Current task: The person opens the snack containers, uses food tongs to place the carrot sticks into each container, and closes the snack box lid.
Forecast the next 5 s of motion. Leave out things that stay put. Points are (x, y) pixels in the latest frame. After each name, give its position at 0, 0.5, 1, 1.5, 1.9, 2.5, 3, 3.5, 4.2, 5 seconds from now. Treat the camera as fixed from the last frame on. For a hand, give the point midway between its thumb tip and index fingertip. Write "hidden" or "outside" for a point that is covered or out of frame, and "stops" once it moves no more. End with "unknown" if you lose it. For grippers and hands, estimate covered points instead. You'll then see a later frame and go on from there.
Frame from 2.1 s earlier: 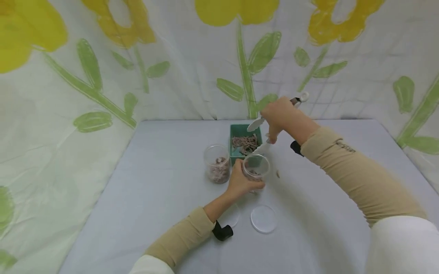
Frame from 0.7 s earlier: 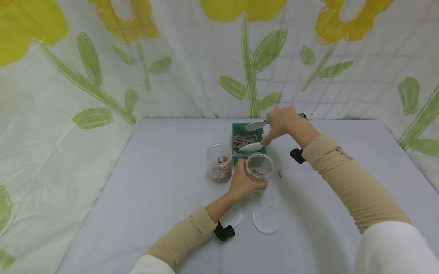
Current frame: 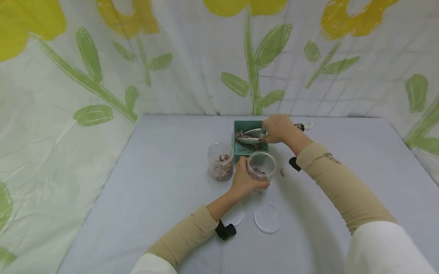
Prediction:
white-tipped metal tongs: (272, 132) (279, 133) (296, 126) (307, 149) (310, 147) (310, 147) (295, 118) (266, 122) (273, 124) hidden
bunch of brownish snack sticks: (241, 136) (241, 136) (250, 122) (253, 146) (256, 147) (258, 165) hidden hidden hidden hidden
right hand: (263, 137) (270, 137) (292, 132) (303, 154) (299, 153) (298, 154) (282, 126) (259, 127) (263, 131) unknown

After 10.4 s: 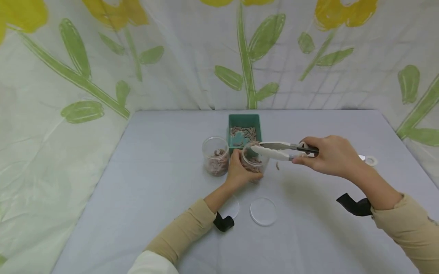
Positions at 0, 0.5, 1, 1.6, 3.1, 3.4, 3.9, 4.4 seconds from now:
white-tipped metal tongs: (306, 153) (307, 144) (301, 153) (285, 158) (290, 159) stops
clear plastic snack jar: (215, 157) (215, 157) (215, 157) (215, 157) (215, 157) (215, 157) (216, 157) (216, 166)
round clear plastic lid: (230, 208) (230, 208) (230, 208) (230, 208) (230, 208) (230, 208) (225, 208) (239, 188)
bunch of brownish snack sticks: (254, 145) (254, 161) hidden hidden hidden hidden hidden hidden
left hand: (252, 164) (251, 164) (252, 164) (251, 164) (194, 168) (204, 160) (211, 156) (214, 164)
right hand: (297, 158) (301, 149) (295, 143) (280, 147) (248, 180) (221, 205) (220, 207) (235, 185)

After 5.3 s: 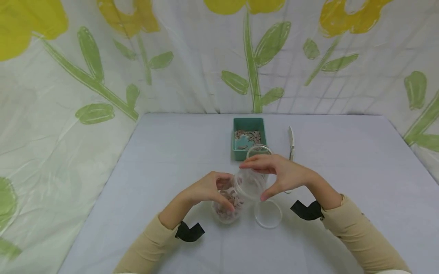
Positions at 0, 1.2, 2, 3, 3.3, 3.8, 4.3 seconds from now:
clear plastic snack jar: (235, 198) (233, 184) (239, 181) (245, 182) (238, 171) (235, 168) (240, 174)
round clear plastic lid: (252, 183) (246, 170) (247, 167) (251, 168) (245, 158) (241, 155) (245, 161)
left hand: (235, 195) (232, 180) (236, 178) (240, 179) (236, 170) (234, 168) (237, 174)
right hand: (247, 182) (244, 170) (247, 162) (246, 163) (240, 157) (245, 155) (241, 160)

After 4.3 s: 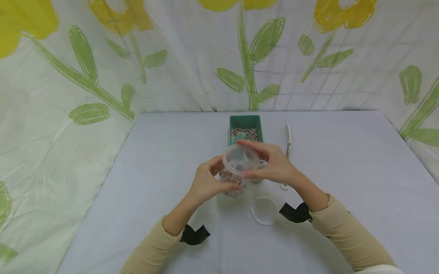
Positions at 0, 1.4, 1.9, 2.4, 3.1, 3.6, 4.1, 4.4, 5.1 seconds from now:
clear plastic snack jar: (257, 167) (257, 167) (257, 167) (257, 167) (257, 167) (257, 162) (264, 171) (265, 181) (264, 196)
clear plastic snack jar: (236, 172) (218, 162) stops
round clear plastic lid: (241, 159) (216, 152) stops
round clear plastic lid: (265, 211) (265, 211) (263, 210) (266, 207) (288, 150) (283, 155) (280, 161) (280, 169) (280, 179)
left hand: (233, 172) (215, 162) (216, 162) (216, 153) (249, 174) (254, 165) (258, 174) (257, 188) (256, 197)
right hand: (237, 158) (251, 209) (258, 213) (264, 205) (286, 150) (279, 155) (279, 159) (279, 167) (278, 177)

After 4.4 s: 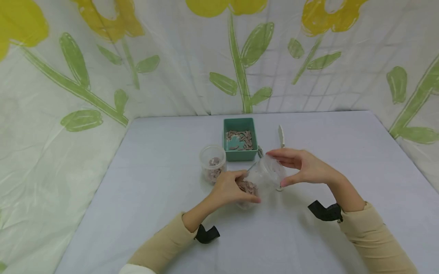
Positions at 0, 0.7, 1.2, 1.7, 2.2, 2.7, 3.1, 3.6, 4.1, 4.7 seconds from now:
clear plastic snack jar: (256, 183) (256, 197) (257, 207) (252, 190) (254, 185) (255, 184) (254, 177) (261, 185) (257, 180) (255, 165)
round clear plastic lid: (273, 170) (273, 180) (273, 185) (266, 172) (268, 172) (266, 167) (265, 166) (267, 164) (263, 163) (260, 154)
left hand: (252, 191) (251, 200) (253, 208) (249, 191) (249, 189) (250, 185) (248, 181) (256, 186) (255, 183) (253, 169)
right hand: (272, 169) (272, 179) (271, 183) (264, 171) (268, 168) (266, 163) (263, 165) (264, 162) (262, 162) (260, 154)

